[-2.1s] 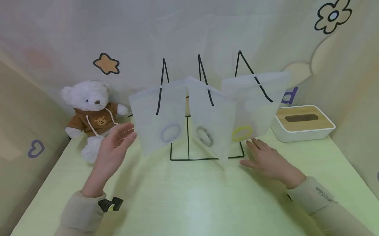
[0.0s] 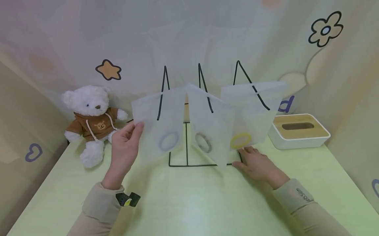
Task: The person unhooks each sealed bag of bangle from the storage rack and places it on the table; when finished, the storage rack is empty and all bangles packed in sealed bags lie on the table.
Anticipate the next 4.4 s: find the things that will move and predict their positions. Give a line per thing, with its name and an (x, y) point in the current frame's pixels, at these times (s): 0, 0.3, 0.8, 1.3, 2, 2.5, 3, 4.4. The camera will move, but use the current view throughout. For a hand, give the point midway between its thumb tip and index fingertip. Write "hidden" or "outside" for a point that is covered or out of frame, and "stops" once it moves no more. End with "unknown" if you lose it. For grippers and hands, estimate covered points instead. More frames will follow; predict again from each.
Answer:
sealed bag with purple bangle: (160, 125) (158, 127) (157, 129) (154, 132) (150, 138) (148, 142) (144, 144) (139, 150)
left hand: (150, 124) (148, 124) (147, 126) (145, 129) (142, 132) (138, 137) (135, 139) (130, 140)

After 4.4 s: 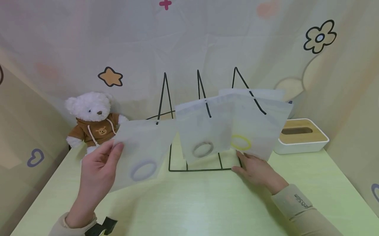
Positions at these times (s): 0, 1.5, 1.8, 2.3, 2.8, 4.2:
sealed bag with purple bangle: (139, 153) (114, 159) (111, 163) (104, 169) (101, 170) (102, 181)
left hand: (131, 144) (98, 150) (95, 151) (87, 156) (86, 156) (91, 158)

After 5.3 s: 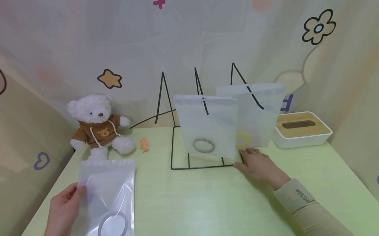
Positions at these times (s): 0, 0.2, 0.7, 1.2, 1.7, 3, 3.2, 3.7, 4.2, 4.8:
sealed bag with purple bangle: (107, 199) (109, 200) (113, 203) (115, 204) (108, 199) stops
left hand: (95, 179) (96, 180) (99, 183) (101, 184) (99, 186) (146, 137) (156, 134) (173, 127) (179, 126) (182, 123)

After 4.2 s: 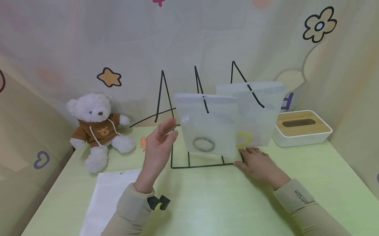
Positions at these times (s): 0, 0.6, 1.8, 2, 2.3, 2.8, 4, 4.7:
sealed bag with gray-brown bangle: (207, 125) (207, 125) (209, 129) (211, 129) (210, 125) (207, 130) (207, 139) (203, 148)
left hand: (179, 125) (182, 122) (183, 117) (184, 118) (186, 120) (186, 121) (184, 125) (180, 132)

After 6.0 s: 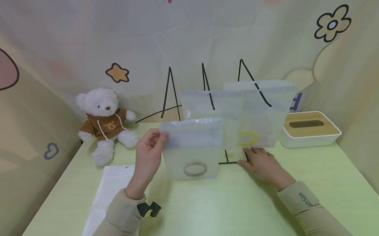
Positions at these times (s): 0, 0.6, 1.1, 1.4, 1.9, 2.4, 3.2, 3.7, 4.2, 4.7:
sealed bag with gray-brown bangle: (192, 149) (189, 151) (185, 153) (182, 160) (177, 179) (172, 188) (168, 200) (167, 201) (166, 201) (171, 200)
left hand: (172, 133) (168, 135) (163, 136) (162, 138) (163, 149) (161, 157) (156, 169) (153, 172) (153, 171) (154, 163)

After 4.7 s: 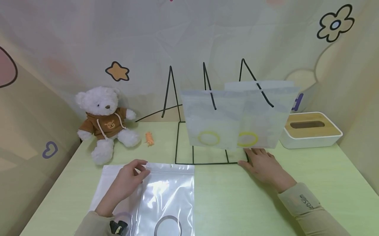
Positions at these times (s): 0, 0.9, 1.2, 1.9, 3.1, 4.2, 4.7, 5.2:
sealed bag with yellow-green bangle: (213, 119) (213, 119) (213, 119) (213, 119) (212, 121) (210, 131) (210, 134) (213, 143)
left hand: (154, 163) (165, 138) (176, 126) (190, 114) (194, 119) (192, 126) (192, 129) (192, 137)

